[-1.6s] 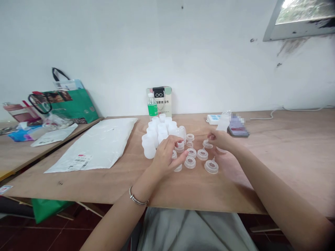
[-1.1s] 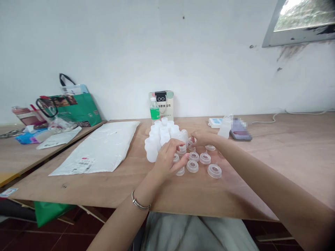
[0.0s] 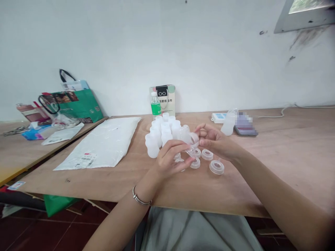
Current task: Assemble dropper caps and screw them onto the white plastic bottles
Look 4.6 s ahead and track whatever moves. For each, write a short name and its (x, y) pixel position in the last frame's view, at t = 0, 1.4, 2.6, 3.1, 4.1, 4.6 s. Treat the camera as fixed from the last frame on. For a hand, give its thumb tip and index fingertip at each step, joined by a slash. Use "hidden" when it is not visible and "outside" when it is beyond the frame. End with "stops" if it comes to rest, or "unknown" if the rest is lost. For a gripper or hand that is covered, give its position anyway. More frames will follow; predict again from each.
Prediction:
clear dropper cap: (193, 141) (190, 146) (186, 154) (181, 148) (194, 139) (192, 141)
left hand: (195, 157)/(191, 146) (192, 156)/(195, 135) (202, 164)/(194, 144) (197, 156)/(190, 141) (156, 147)/(148, 142) (158, 148)/(151, 141)
right hand: (200, 141)/(198, 133) (195, 149)/(187, 137) (192, 152)/(194, 148) (194, 148)/(192, 146) (200, 138)/(193, 139) (201, 144)/(192, 138)

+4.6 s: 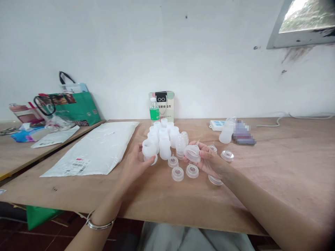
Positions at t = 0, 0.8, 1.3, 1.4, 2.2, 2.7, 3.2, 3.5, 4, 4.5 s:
clear dropper cap: (192, 153) (188, 150) (189, 153) (190, 154) (186, 150) (186, 149) (187, 156) (188, 155) stops
white plastic bottle: (150, 152) (171, 170) (170, 171) (171, 172) (169, 166) (169, 165) (169, 170) (171, 168) (172, 169) (175, 166)
left hand: (155, 155)/(148, 147) (171, 159)/(185, 172) (171, 162)/(183, 174) (172, 163)/(183, 174) (171, 158)/(179, 168) (171, 158)/(180, 162) (172, 164)/(182, 163) (173, 166)/(182, 161) (176, 171)/(181, 163) (179, 172)/(181, 162)
right hand: (200, 153)/(191, 146) (191, 157)/(185, 145) (191, 163)/(188, 150) (191, 163)/(191, 152) (193, 155)/(184, 139) (192, 149)/(185, 144) (186, 162)/(187, 154) (186, 163)/(185, 153) (183, 164)/(189, 159) (182, 162)/(187, 157)

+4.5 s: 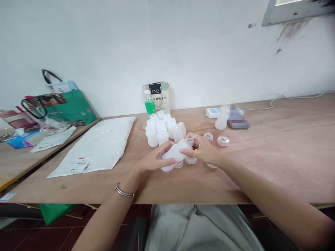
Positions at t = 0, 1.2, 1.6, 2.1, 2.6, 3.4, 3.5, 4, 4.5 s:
clear dropper cap: (187, 144) (186, 142) (170, 124) (173, 125) (174, 127) (182, 138) (182, 138) (193, 131) (237, 114)
white plastic bottle: (174, 155) (173, 149) (164, 144) (165, 145) (165, 145) (170, 153) (170, 154) (179, 143) (234, 127)
clear domed bottle cover: hidden (180, 129) (180, 129) (181, 129) (189, 117) (186, 135) (186, 135) (198, 127) (238, 110)
left hand: (177, 160)/(179, 151) (179, 158)/(177, 144) (167, 144)/(169, 138) (169, 144)/(171, 140) (168, 144)/(172, 141) (174, 150)/(179, 145) (174, 151)/(180, 146) (170, 146)/(176, 140) (163, 138)/(169, 136)
right hand: (180, 151)/(184, 146) (180, 149)/(184, 143) (190, 123)/(189, 128) (176, 132)/(173, 125) (190, 116)/(190, 111) (186, 137)/(184, 127) (186, 138)/(184, 128) (187, 140)/(201, 111) (229, 117)/(241, 104)

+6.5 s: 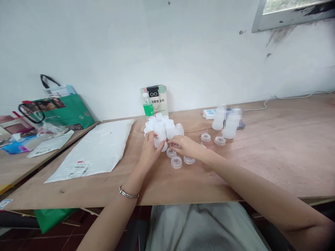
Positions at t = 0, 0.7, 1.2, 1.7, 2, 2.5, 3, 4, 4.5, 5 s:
white plastic bottle: (161, 141) (161, 140) (157, 142) (169, 145) (170, 148) (166, 161) (167, 163) (167, 158) (167, 158) (172, 147)
clear dropper cap: (171, 152) (178, 152) (177, 144) (182, 139) (182, 138) (181, 142) (185, 146) (179, 141) (179, 142) (182, 139)
left hand: (163, 141)/(158, 137) (162, 140)/(154, 133) (156, 139)/(145, 128) (175, 153)/(170, 137) (177, 154)/(175, 133) (169, 152)/(179, 145) (173, 159)/(179, 145) (174, 153)/(176, 140) (172, 153)/(175, 140) (178, 157)/(171, 137)
right hand: (171, 148)/(167, 147) (178, 154)/(175, 152) (178, 148)/(177, 141) (180, 145)/(182, 129) (180, 146)/(179, 133) (183, 149)/(180, 135) (181, 152)/(179, 137) (181, 145)/(179, 128) (179, 145)/(179, 127) (178, 146)/(184, 131)

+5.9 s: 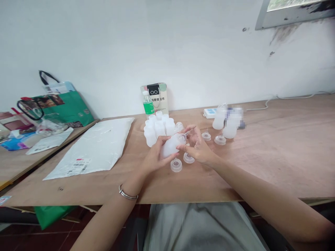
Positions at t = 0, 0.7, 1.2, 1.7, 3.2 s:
white plastic bottle: (171, 146) (164, 140) (165, 140) (167, 144) (218, 116)
clear dropper cap: (181, 139) (166, 125) (169, 126) (175, 131) (232, 99)
clear domed bottle cover: (179, 127) (179, 127) (179, 128) (180, 125) (240, 91)
left hand: (177, 155)/(172, 140) (169, 145)/(163, 132) (170, 145)/(164, 132) (173, 148)/(168, 137) (166, 143)/(163, 130)
right hand: (176, 148)/(185, 134) (190, 131)/(193, 132) (174, 138)/(177, 131) (179, 131)/(178, 121) (221, 107)/(235, 83)

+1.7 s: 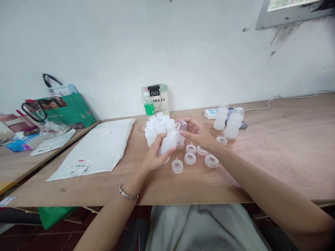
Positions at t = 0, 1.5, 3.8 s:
clear dropper cap: (237, 116) hidden (208, 117)
white plastic bottle: (233, 128) (233, 128) (209, 126)
clear domed bottle cover: (239, 113) hidden (208, 114)
white plastic bottle: (169, 145) (219, 116) (198, 121)
clear dropper cap: (176, 132) (233, 100) (198, 112)
clear domed bottle cover: (181, 126) (241, 91) (199, 108)
left hand: (174, 148)/(169, 138) (167, 144)/(164, 131) (176, 152)/(178, 144)
right hand: (180, 132)/(179, 122) (223, 107)/(236, 84) (206, 129)/(210, 123)

